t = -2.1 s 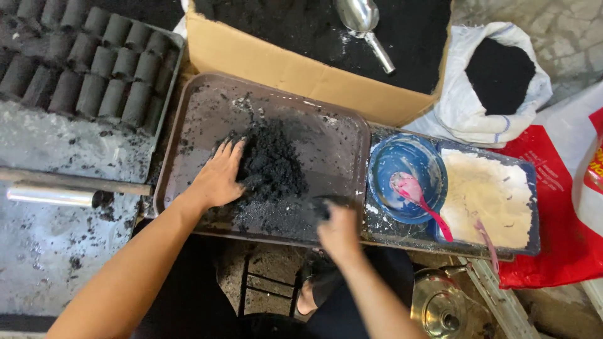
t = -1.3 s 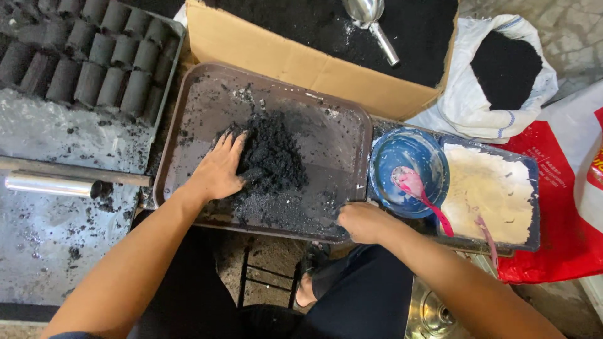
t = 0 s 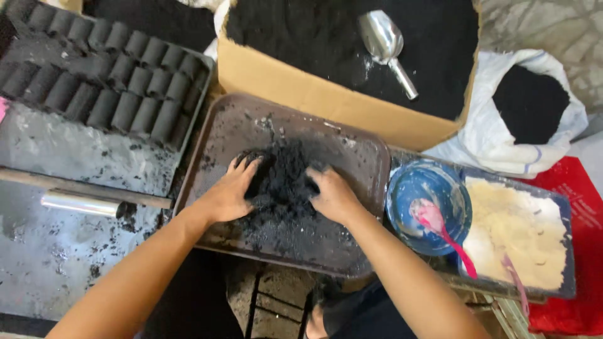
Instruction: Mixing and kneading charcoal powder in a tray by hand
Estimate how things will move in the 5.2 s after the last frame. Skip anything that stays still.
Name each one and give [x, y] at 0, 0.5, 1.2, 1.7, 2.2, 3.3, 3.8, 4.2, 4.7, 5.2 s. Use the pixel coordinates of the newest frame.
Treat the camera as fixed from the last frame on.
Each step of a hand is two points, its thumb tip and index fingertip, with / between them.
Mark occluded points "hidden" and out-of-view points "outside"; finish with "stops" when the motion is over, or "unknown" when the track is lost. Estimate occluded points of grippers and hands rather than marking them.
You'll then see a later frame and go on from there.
damp black charcoal mixture: [283, 181] [273, 191] [283, 182] [278, 191] [275, 194] [279, 197] [276, 194] [276, 193] [277, 192] [284, 187]
left hand: [256, 207]/[259, 159] [255, 209]/[264, 166] [259, 182]/[274, 156] [248, 191]/[269, 173] [245, 216]/[271, 176] [253, 204]/[268, 203] [261, 201]/[269, 198] [239, 204]/[250, 185] [253, 200]/[270, 169] [258, 176]/[276, 152]
right hand: [310, 200]/[308, 176] [287, 201]/[285, 167] [307, 189]/[299, 160] [298, 209]/[290, 185] [291, 232]/[280, 197] [301, 246]/[282, 221] [302, 251]/[281, 227] [318, 233]/[308, 201] [298, 217]/[287, 178] [306, 194]/[296, 168]

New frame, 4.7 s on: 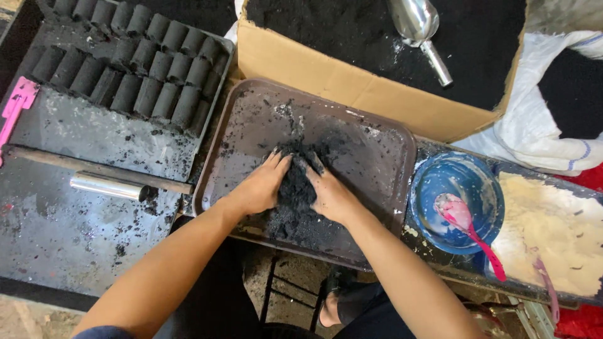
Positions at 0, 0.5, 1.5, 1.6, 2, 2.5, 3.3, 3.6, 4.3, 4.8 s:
damp black charcoal mixture: [295, 184] [302, 178] [296, 180] [294, 183] [299, 177] [300, 175] [282, 187] [287, 187] [294, 181] [300, 173]
left hand: [270, 191]/[288, 160] [276, 166]/[294, 142] [267, 170]/[282, 155] [264, 175]/[280, 151] [278, 182]/[284, 171] [265, 186]/[281, 176] [252, 221]/[263, 169] [265, 202]/[282, 161] [259, 217]/[276, 172] [291, 186]/[279, 146]
right hand: [315, 211]/[306, 170] [324, 187]/[315, 159] [317, 190]/[315, 167] [320, 193]/[309, 164] [316, 190]/[317, 169] [322, 191]/[319, 170] [296, 204]/[280, 163] [312, 199]/[296, 173] [321, 219]/[315, 181] [317, 184]/[327, 165]

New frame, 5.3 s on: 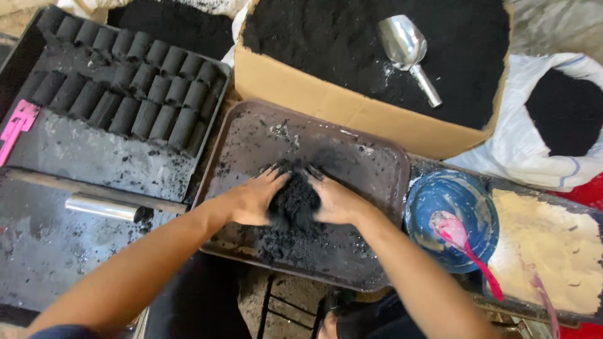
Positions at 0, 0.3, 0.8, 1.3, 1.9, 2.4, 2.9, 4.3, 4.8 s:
damp black charcoal mixture: [295, 202] [295, 205] [301, 186] [292, 200] [292, 200] [290, 202] [288, 200] [293, 185] [292, 199]
left hand: [283, 226]/[289, 174] [273, 220]/[291, 177] [281, 176]/[292, 158] [266, 186]/[280, 179] [266, 195]/[284, 176] [255, 206]/[282, 170] [261, 193]/[270, 191] [270, 174]/[286, 159] [259, 198]/[279, 186]
right hand: [299, 211]/[296, 172] [307, 218]/[304, 188] [320, 192]/[319, 163] [316, 204]/[312, 185] [313, 211]/[309, 185] [318, 209]/[316, 175] [307, 208]/[302, 191] [312, 189]/[306, 164] [316, 210]/[310, 179]

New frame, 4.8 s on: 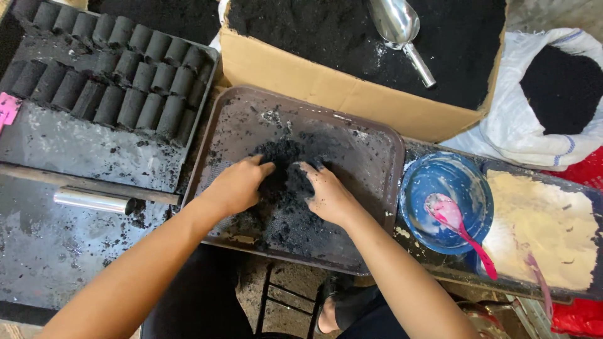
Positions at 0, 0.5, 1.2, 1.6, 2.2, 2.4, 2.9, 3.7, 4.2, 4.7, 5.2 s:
left hand: [251, 184]/[271, 172] [255, 195]/[278, 164] [249, 196]/[271, 175] [245, 228]/[251, 183] [272, 176]/[257, 138] [269, 186]/[275, 145] [255, 208]/[270, 170] [238, 211]/[267, 186] [263, 216]/[276, 167] [257, 184]/[280, 167] [245, 185]/[273, 165]
right hand: [309, 194]/[303, 164] [301, 199]/[304, 165] [303, 199]/[292, 174] [313, 221]/[306, 193] [316, 164]/[321, 156] [287, 178]/[278, 157] [298, 203]/[287, 172] [308, 228]/[293, 188] [295, 210]/[291, 174] [309, 193]/[302, 165] [310, 198]/[305, 175]

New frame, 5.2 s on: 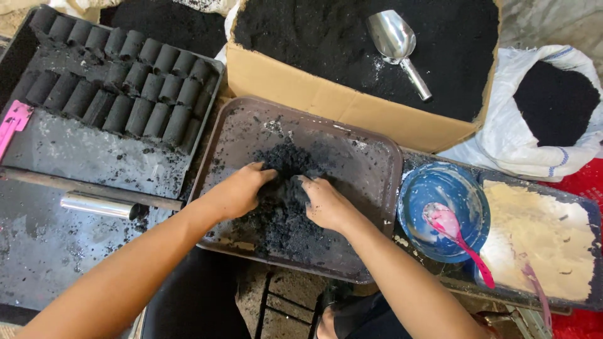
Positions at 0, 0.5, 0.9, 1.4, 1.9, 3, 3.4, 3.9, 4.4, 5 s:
left hand: [247, 192]/[274, 173] [254, 224]/[257, 183] [239, 234]/[246, 183] [264, 186]/[276, 152] [226, 243]/[254, 200] [250, 215]/[265, 179] [277, 199]/[281, 187] [254, 199]/[265, 170] [269, 189]/[284, 159] [247, 215]/[271, 180]
right hand: [310, 205]/[305, 183] [300, 178]/[296, 156] [278, 204]/[269, 175] [297, 188]/[289, 162] [314, 244]/[300, 197] [311, 210]/[307, 193] [310, 201]/[308, 187] [317, 189]/[326, 176] [298, 190]/[291, 167] [310, 214]/[295, 191]

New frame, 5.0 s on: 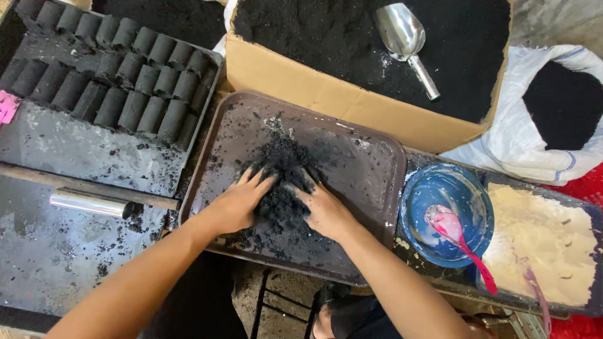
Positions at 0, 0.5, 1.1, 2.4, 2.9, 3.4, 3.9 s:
left hand: [245, 217]/[271, 182] [256, 185]/[275, 159] [270, 228]/[259, 173] [271, 188]/[283, 160] [253, 186]/[268, 168] [253, 208]/[249, 164] [273, 209]/[274, 159]
right hand: [311, 218]/[296, 193] [318, 193]/[312, 169] [281, 173]/[281, 164] [295, 183]/[301, 163] [301, 189]/[305, 177] [306, 217]/[295, 199] [291, 197]/[296, 169]

